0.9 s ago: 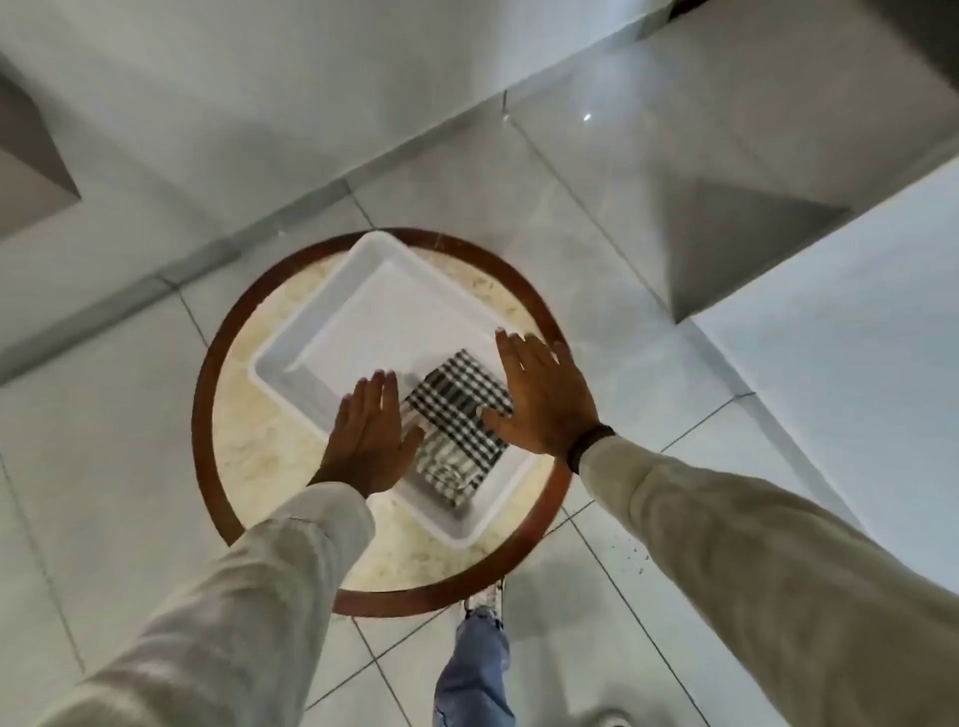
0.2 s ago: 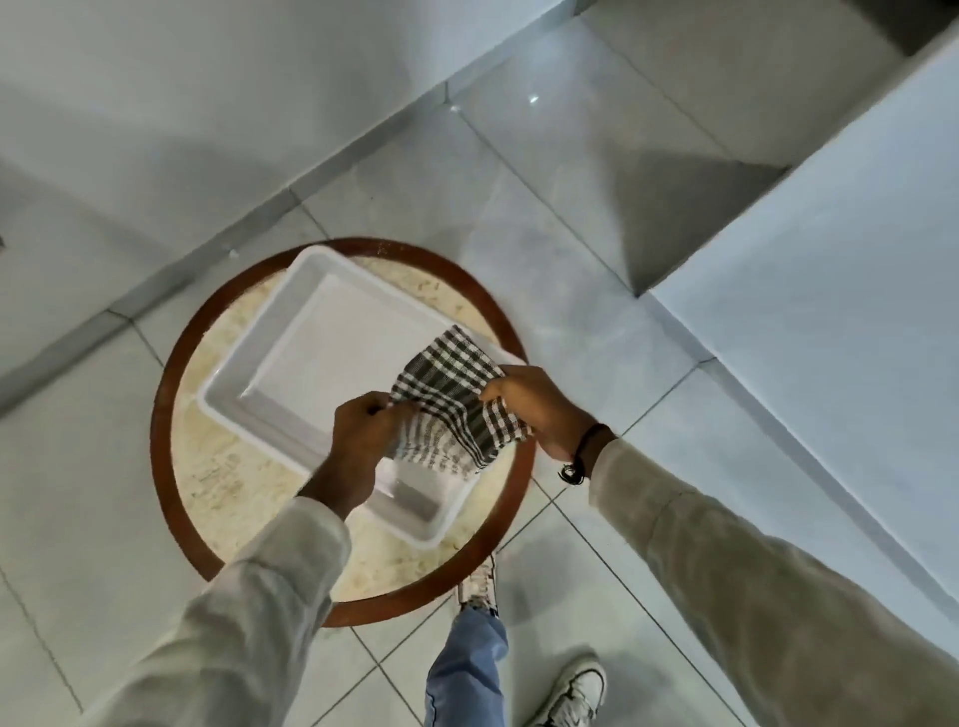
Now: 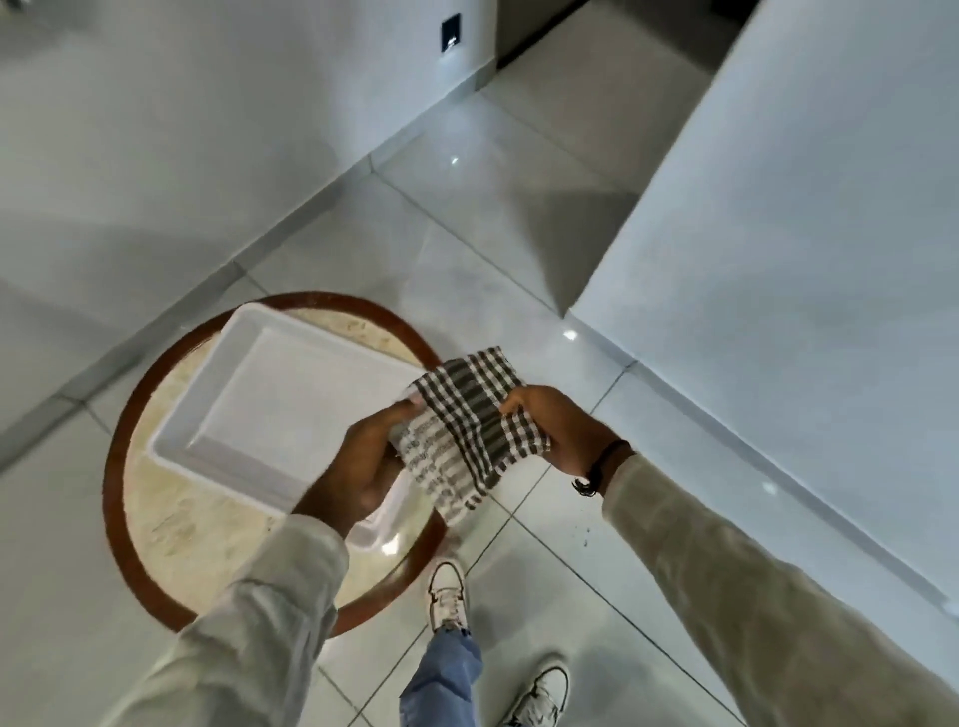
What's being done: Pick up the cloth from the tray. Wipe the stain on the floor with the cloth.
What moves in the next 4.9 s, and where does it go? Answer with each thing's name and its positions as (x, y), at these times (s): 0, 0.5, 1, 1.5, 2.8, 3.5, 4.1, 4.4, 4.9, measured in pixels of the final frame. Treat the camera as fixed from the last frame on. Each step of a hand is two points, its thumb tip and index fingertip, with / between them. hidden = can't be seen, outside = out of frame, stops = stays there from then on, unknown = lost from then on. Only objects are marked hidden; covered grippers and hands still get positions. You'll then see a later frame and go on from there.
black and white checkered cloth: (466, 429) (658, 584) (627, 587) (589, 534) (576, 531) (570, 528) (565, 502) (593, 522) (590, 530)
left hand: (422, 408)/(436, 407) (644, 519)/(641, 530) (551, 518)/(550, 494) (539, 492)/(539, 469) (524, 490)/(524, 467) stops
right hand: (508, 415)/(491, 417) (657, 595)/(638, 566) (630, 586)/(625, 585) (581, 541)/(606, 525) (573, 544)/(587, 520) (569, 544)/(575, 519) (561, 515)/(572, 491) (591, 537)/(599, 514) (588, 546)/(599, 525)

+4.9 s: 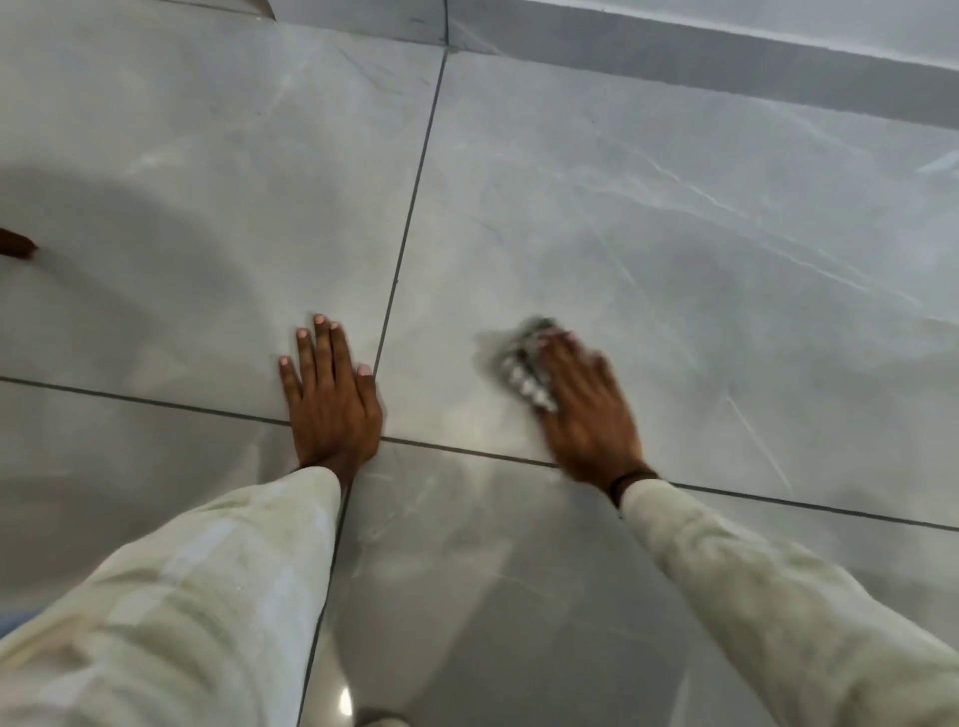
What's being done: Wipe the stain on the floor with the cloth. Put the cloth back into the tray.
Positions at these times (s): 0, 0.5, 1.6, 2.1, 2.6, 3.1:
black and white checkered cloth: (529, 364) (460, 342) (473, 400) (528, 400) hidden hidden
left hand: (356, 371)/(324, 329) (358, 371)/(326, 329) (449, 354)/(426, 382) (475, 372)/(450, 352) unknown
right hand: (543, 401)/(544, 348) (472, 377)/(478, 317) (499, 330)/(499, 337) (567, 382)/(567, 376) unknown

